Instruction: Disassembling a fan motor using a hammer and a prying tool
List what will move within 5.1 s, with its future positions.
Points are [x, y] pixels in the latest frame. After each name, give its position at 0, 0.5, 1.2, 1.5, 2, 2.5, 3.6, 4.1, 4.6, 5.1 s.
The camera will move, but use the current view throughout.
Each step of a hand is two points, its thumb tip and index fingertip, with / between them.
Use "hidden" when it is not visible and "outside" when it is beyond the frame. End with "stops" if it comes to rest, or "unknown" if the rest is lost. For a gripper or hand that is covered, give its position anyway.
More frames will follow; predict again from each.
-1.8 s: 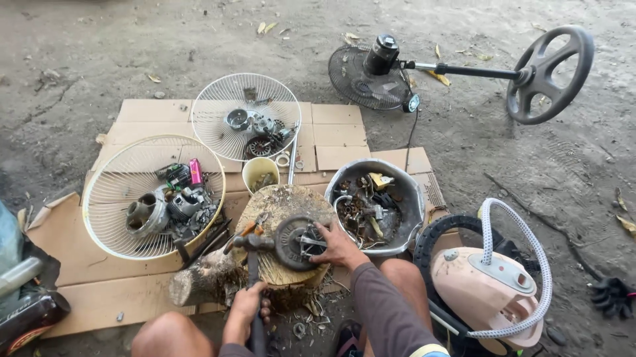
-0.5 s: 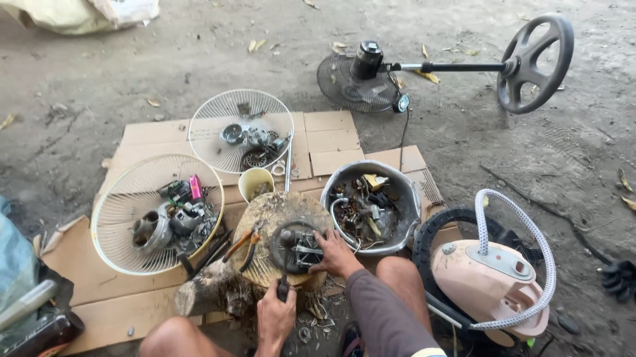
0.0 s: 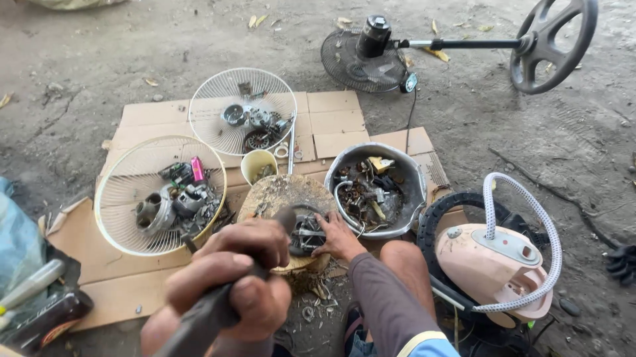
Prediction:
ball-peen hammer with dark handle: [234, 288] [281, 246] [240, 282] [292, 252] [294, 258] [268, 270] [275, 230] [290, 256] [283, 255] [263, 274]
round dark motor part with metal bracket: [305, 231] [305, 238] [304, 228] [302, 229] [303, 225] [311, 228] [307, 223] [304, 222] [303, 218] [296, 229]
left hand: [253, 274]/[237, 261] [290, 259]/[286, 257] [263, 274]/[243, 260] [294, 259]/[293, 249] [296, 275]/[292, 280] [302, 266]/[297, 264] [300, 249]/[297, 249] [297, 272]/[294, 276] [291, 273]/[289, 280] [274, 291]/[274, 300]
right hand: [315, 256]/[314, 212] [314, 259]/[312, 214] [313, 257]/[314, 212] [313, 254]/[314, 209] [312, 255]/[315, 211] [314, 258]/[316, 213] [313, 254]/[317, 211] [314, 254]/[317, 212] [312, 234]/[329, 196] [311, 244]/[316, 203]

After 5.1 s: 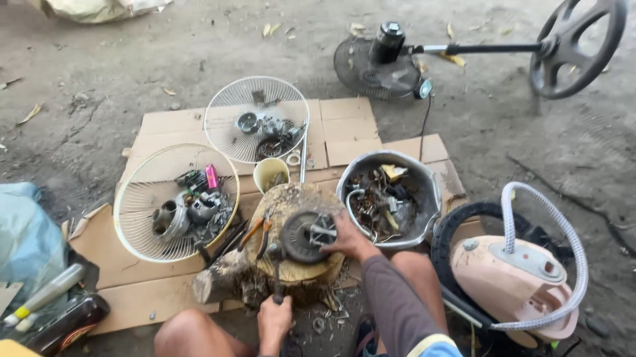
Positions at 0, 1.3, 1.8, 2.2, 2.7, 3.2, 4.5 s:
ball-peen hammer with dark handle: [276, 281] [243, 293] [310, 259] [306, 268] [262, 270] [293, 253] [268, 282]
round dark motor part with metal bracket: [308, 236] [309, 239] [307, 224] [313, 229] [314, 229] [316, 224] [310, 246]
left hand: [287, 298]/[287, 307] [252, 289]/[244, 279] [316, 278]/[316, 281] [311, 285]/[307, 292] [264, 266]/[254, 257] [299, 279]/[296, 284] [278, 289]/[282, 297]
right hand: [324, 251]/[328, 210] [328, 265]/[322, 221] [325, 262]/[327, 222] [324, 260]/[324, 215] [326, 258]/[323, 216] [329, 254]/[327, 210] [326, 271]/[317, 225]

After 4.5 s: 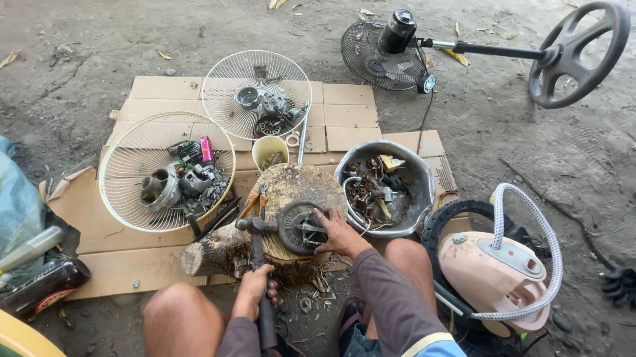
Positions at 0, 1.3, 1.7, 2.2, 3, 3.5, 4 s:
ball-peen hammer with dark handle: [258, 260] [291, 277] [299, 250] [294, 248] [302, 250] [302, 248] [262, 294]
left hand: [268, 267]/[272, 276] [295, 303]/[275, 272] [303, 266]/[303, 263] [297, 267]/[294, 269] [303, 261]/[300, 258] [303, 263]/[301, 269] [323, 257]/[329, 260]

